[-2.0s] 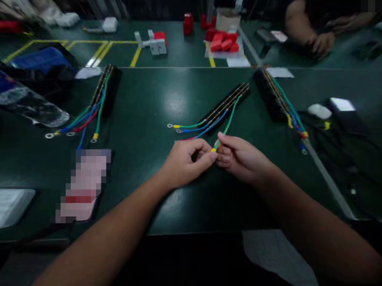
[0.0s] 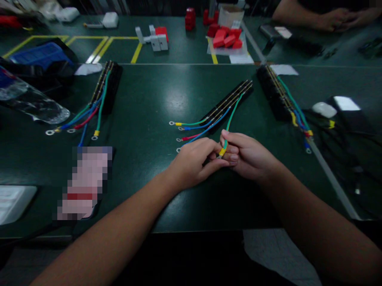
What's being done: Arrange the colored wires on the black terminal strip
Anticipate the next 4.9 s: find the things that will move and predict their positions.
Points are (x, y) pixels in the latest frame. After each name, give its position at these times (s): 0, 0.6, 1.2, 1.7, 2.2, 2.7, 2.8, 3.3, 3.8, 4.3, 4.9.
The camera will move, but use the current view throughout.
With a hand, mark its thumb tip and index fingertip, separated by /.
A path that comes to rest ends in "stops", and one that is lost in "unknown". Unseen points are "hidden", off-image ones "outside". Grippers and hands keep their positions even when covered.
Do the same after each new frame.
left hand: (229, 164)/(221, 157) (231, 167)/(231, 151) (231, 159)/(228, 152) (228, 151)/(224, 148) (219, 151)/(217, 155) (213, 150)/(211, 156) (212, 150)/(210, 156) (215, 152)/(210, 152) (205, 147)/(201, 147) (199, 142)/(197, 138) (219, 164)/(217, 162)
right hand: (220, 130)/(229, 145) (216, 135)/(226, 148) (216, 133)/(228, 146) (216, 134)/(226, 146) (218, 132)/(230, 147) (214, 135)/(224, 147) (215, 134)/(223, 146) (215, 134)/(222, 144) (213, 138)/(213, 142) (218, 133)/(218, 136) (233, 137)/(225, 115)

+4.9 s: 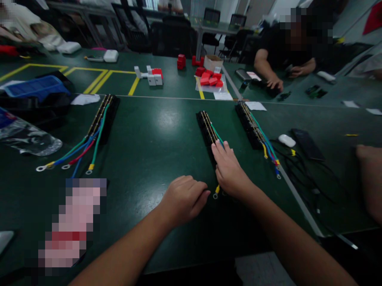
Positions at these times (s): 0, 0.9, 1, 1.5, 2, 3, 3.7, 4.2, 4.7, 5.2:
black terminal strip with colored wires: (212, 141) (230, 125) (233, 125) (240, 124) (239, 128) stops
black terminal strip with colored wires: (101, 124) (101, 124) (101, 124) (101, 124) (101, 124) (101, 124) (101, 124) (101, 124) (103, 117) (127, 114)
left hand: (208, 194)/(207, 192) (207, 194)/(202, 197) (207, 194)/(202, 198) (207, 195)/(201, 198) (207, 195)/(200, 199) (208, 198)/(202, 200) (194, 175)/(182, 154) (194, 164)/(194, 148) unknown
right hand: (219, 166)/(212, 146) (233, 141)/(227, 130) (235, 141)/(228, 129) (243, 139)/(240, 132) (222, 167)/(216, 157) (252, 161)/(247, 158) (158, 129)/(157, 116) (112, 141)/(77, 123) (98, 141)/(87, 136) (126, 132)/(119, 130)

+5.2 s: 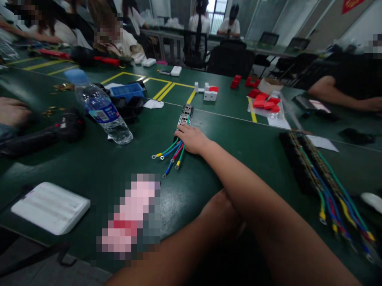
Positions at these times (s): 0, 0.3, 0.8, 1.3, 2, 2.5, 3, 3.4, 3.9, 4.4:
black terminal strip with colored wires: (184, 124) (210, 133) (233, 160) (242, 177) (243, 175) (240, 166) stops
left hand: (252, 214)/(263, 200) (266, 241)/(251, 238) (274, 260)/(264, 259) (254, 209)/(240, 214) (243, 211)/(229, 218) (238, 197)/(228, 202) (235, 202)/(232, 192) (232, 203)/(243, 206) (233, 206)/(242, 203) (240, 210)/(238, 192)
right hand: (182, 140)/(175, 136) (208, 150)/(201, 143) (232, 184)/(224, 172) (255, 213)/(247, 187) (241, 220)/(239, 216) (236, 210)/(237, 203) (241, 212)/(238, 201) (241, 210)/(252, 198) (242, 208)/(241, 195) (243, 204)/(241, 200)

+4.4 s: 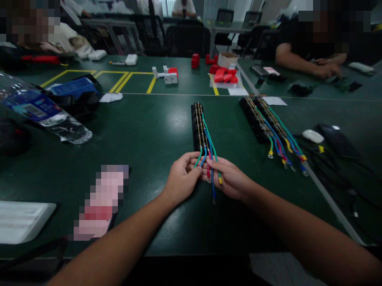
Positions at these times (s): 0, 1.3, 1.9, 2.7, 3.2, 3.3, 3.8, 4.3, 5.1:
left hand: (203, 167)/(202, 155) (204, 179)/(199, 180) (203, 175)/(201, 173) (200, 182)/(196, 182) (203, 181)/(196, 184) (203, 181)/(196, 185) stops
right hand: (205, 162)/(204, 159) (204, 164)/(203, 165) (205, 163)/(206, 164) (203, 170)/(202, 172) (202, 169)/(204, 173) stops

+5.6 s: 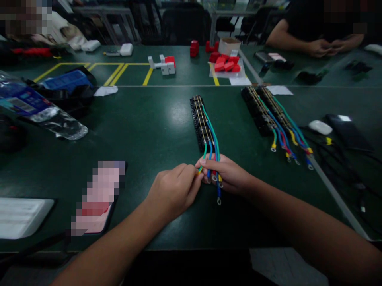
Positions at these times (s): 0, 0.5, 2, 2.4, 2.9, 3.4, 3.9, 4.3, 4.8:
right hand: (199, 161)/(198, 165) (198, 163)/(205, 168) stops

